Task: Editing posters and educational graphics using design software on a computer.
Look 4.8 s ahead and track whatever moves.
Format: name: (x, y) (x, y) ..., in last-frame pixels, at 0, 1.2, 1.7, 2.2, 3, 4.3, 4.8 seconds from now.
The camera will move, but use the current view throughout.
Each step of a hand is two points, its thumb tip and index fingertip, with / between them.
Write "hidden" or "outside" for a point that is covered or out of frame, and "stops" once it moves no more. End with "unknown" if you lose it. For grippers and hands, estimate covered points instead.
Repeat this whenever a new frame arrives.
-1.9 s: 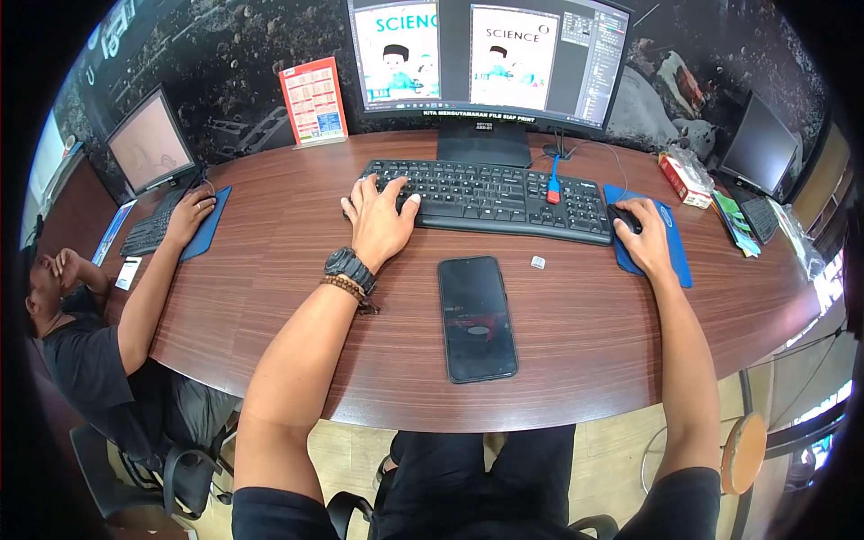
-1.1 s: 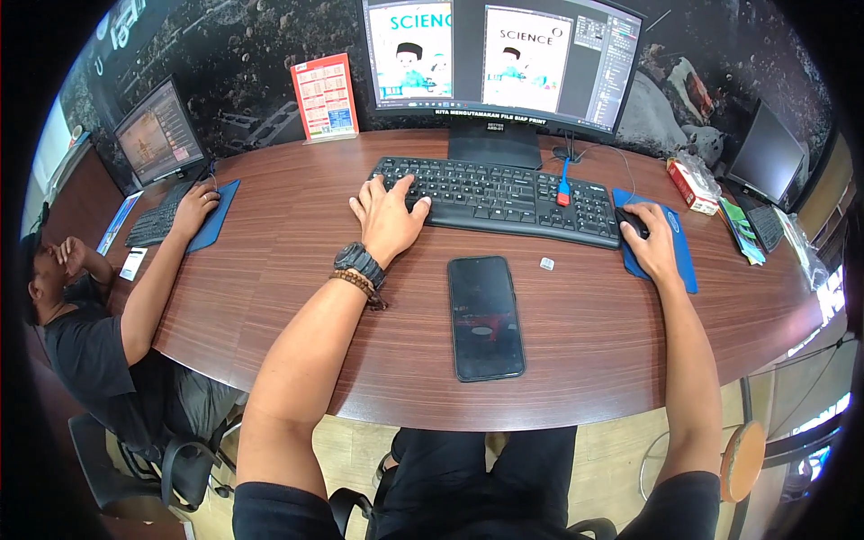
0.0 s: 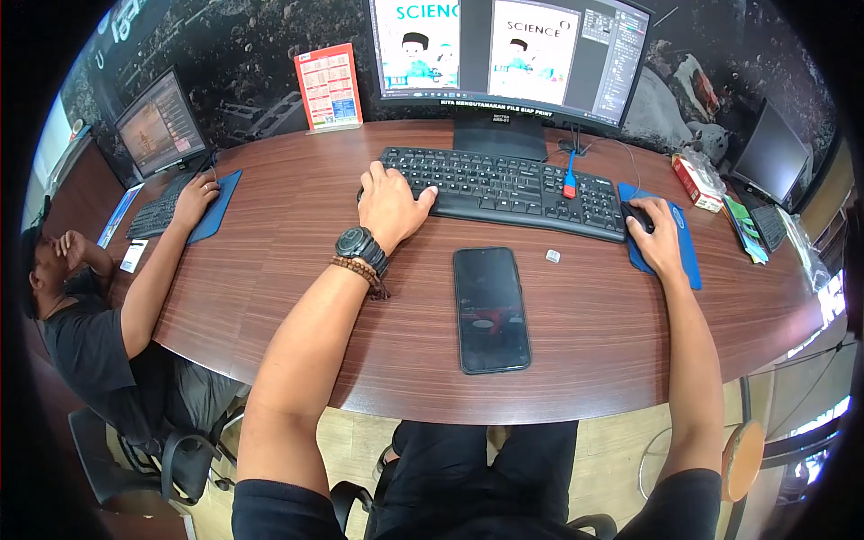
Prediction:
left hand: (431, 191)/(393, 185) (433, 191)/(391, 182) (440, 191)/(391, 162) stops

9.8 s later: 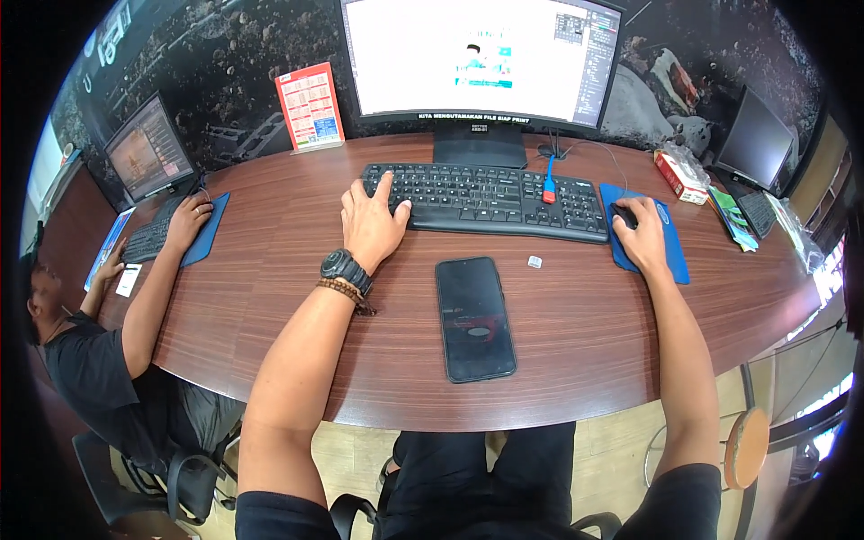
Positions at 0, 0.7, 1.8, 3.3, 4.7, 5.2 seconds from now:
left hand: (404, 205)/(386, 172) (412, 205)/(406, 187) unknown

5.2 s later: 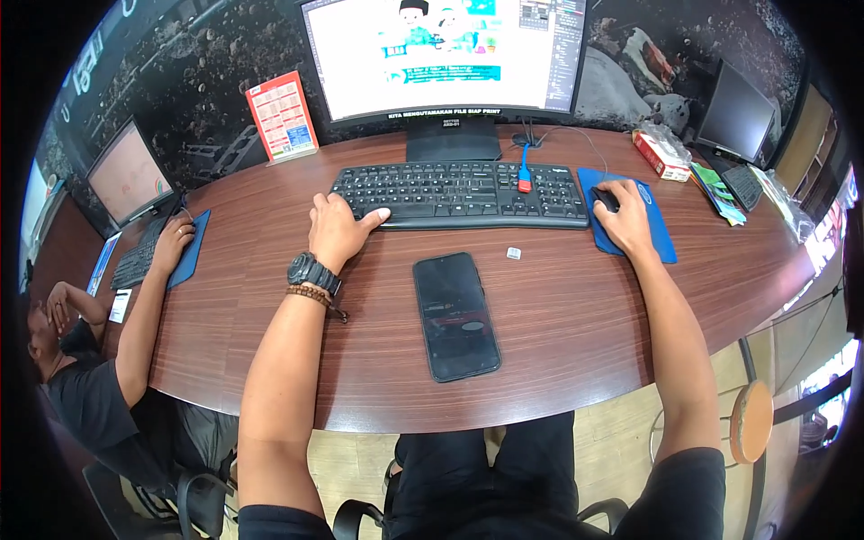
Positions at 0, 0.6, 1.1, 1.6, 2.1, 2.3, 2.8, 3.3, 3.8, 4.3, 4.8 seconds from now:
left hand: (385, 215)/(338, 209) (386, 215)/(339, 209) (386, 216)/(340, 210) (386, 215)/(339, 209) (386, 216)/(338, 208) (385, 215)/(338, 209) (385, 215)/(338, 210) (383, 213)/(359, 196) (378, 207)/(363, 185) (379, 207)/(354, 186) (380, 207)/(356, 189)

